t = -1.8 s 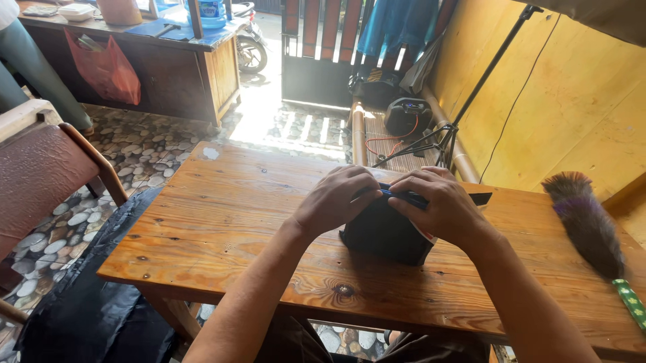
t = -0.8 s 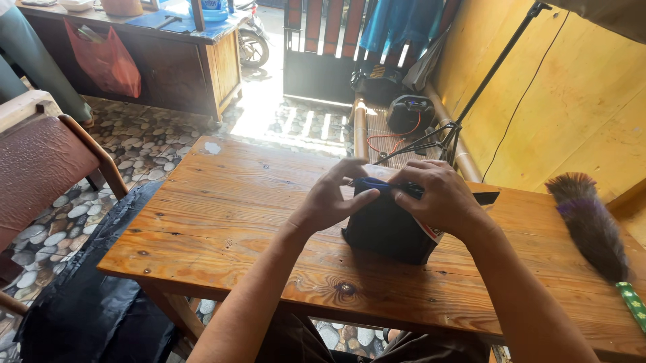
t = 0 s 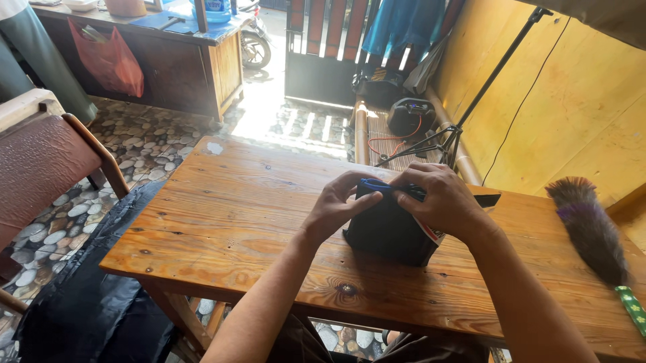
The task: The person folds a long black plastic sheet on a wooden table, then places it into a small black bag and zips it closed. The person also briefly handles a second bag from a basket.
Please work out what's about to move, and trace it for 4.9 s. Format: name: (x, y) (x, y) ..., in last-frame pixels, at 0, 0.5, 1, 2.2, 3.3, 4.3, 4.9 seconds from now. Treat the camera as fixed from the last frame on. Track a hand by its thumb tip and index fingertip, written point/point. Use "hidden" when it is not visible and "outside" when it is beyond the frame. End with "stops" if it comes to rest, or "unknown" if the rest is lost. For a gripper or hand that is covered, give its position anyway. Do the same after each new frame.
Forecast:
left hand: (384, 197)/(380, 177) (386, 191)/(382, 180) (387, 189)/(383, 180) (377, 194)/(379, 186) (380, 195)/(374, 186) (378, 191)/(366, 190) (373, 189)/(368, 188)
right hand: (395, 192)/(392, 188) (396, 192)/(391, 189) (386, 194)/(390, 181) (355, 190)/(362, 175) (367, 182)/(368, 182) (373, 174)/(367, 166) (387, 171)/(377, 160)

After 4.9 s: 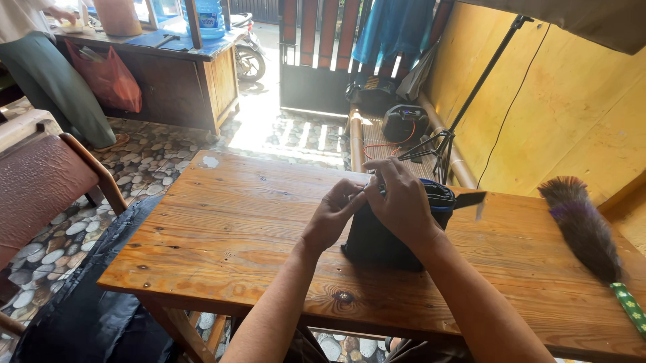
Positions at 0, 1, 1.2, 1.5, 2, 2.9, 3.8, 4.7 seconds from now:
small black zipper bag with blue trim: (390, 228) (370, 223) (374, 224) stops
left hand: (365, 195)/(360, 195) (341, 187)/(340, 184) (364, 200)/(361, 174) (381, 211)/(382, 186) (386, 206)/(382, 196) (384, 210)/(383, 180) (384, 208)/(376, 203) (380, 213)/(383, 201)
right hand: (377, 178)/(366, 167) (398, 207)/(395, 192) (398, 208)/(397, 199) (398, 209)/(396, 204) (399, 207)/(397, 206) (395, 213)/(392, 205) stops

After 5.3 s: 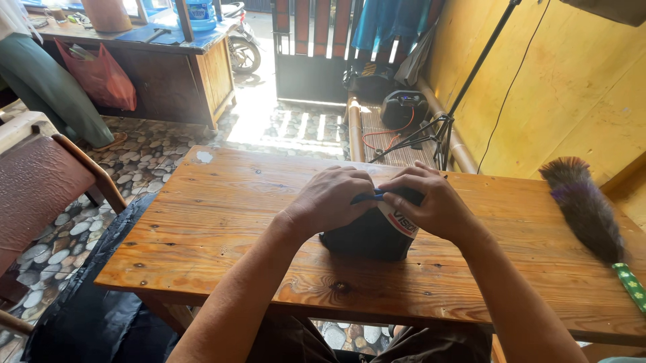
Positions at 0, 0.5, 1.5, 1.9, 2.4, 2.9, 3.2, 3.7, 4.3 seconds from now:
left hand: (373, 203)/(372, 200) (373, 202)/(371, 187) (369, 197)/(368, 186) (361, 200)/(363, 186) (361, 200)/(358, 190) (362, 198)/(360, 180) (369, 199)/(363, 181) stops
right hand: (383, 197)/(382, 189) (385, 199)/(383, 192) (364, 195)/(371, 187) (353, 191)/(358, 187) (357, 185)/(351, 176) (348, 187)/(350, 174) (375, 207)/(375, 186) (374, 207)/(371, 187) (375, 202)/(368, 194)

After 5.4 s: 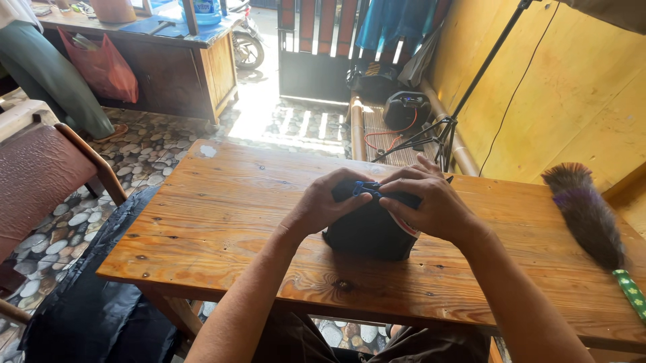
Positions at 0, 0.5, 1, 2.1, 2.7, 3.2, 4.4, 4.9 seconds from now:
left hand: (373, 199)/(372, 178) (371, 201)/(374, 189) (372, 201)/(370, 191) (367, 197)/(372, 188) (354, 188)/(354, 189) (338, 186)/(345, 188) (365, 206)/(362, 176) (373, 201)/(368, 183)
right hand: (382, 204)/(378, 194) (381, 205)/(378, 193) (380, 202)/(376, 178) (378, 196)/(372, 183) stops

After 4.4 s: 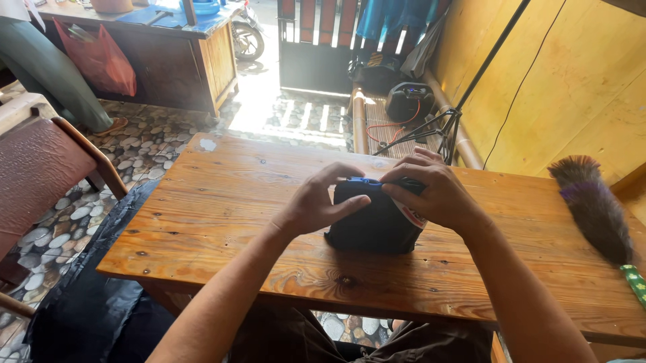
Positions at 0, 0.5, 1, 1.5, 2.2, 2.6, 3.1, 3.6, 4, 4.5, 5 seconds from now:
small black zipper bag with blue trim: (376, 215) (375, 214) (375, 216) (373, 215) (376, 214) (375, 212) (379, 212) (371, 212) stops
left hand: (368, 201)/(365, 170) (377, 196)/(372, 177) (374, 196)/(370, 179) (376, 194)/(371, 180) (363, 191)/(360, 179) (364, 193)/(360, 182) (372, 191)/(366, 181) (368, 187)/(360, 180) (362, 191)/(359, 172) (387, 203)/(386, 182) (384, 194)/(387, 178)
right hand: (383, 188)/(379, 179) (383, 189)/(379, 179) (380, 194)/(378, 186) (375, 190)/(373, 181) (355, 174)/(363, 177) (354, 171)/(358, 170) (376, 170)/(383, 173) (400, 176)/(405, 175) (399, 201)/(398, 183) (401, 199)/(402, 196) (396, 211)/(402, 183)

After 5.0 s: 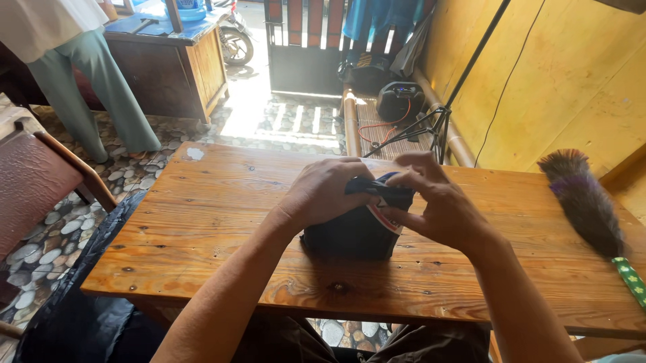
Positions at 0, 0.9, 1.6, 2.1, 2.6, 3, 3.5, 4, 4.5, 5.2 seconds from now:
small black zipper bag with blue trim: (354, 220) (354, 208) (353, 221) (347, 232) (351, 234) stops
left hand: (371, 199)/(374, 182) (359, 178)/(356, 167) (360, 191)/(357, 184) (373, 206)/(368, 193) (375, 213)/(377, 183) (376, 219)/(375, 199) (376, 219)/(369, 205) (375, 218)/(367, 203) (365, 215)/(362, 198) (365, 207)/(367, 192)
right hand: (384, 216)/(390, 187) (362, 252)/(368, 228) (379, 237)/(401, 202) (389, 213)/(383, 199) (384, 217)/(384, 207) (382, 222)/(383, 215) (385, 223)/(378, 206) (384, 215)/(375, 211) (378, 221)/(376, 213) (377, 210)/(377, 204)

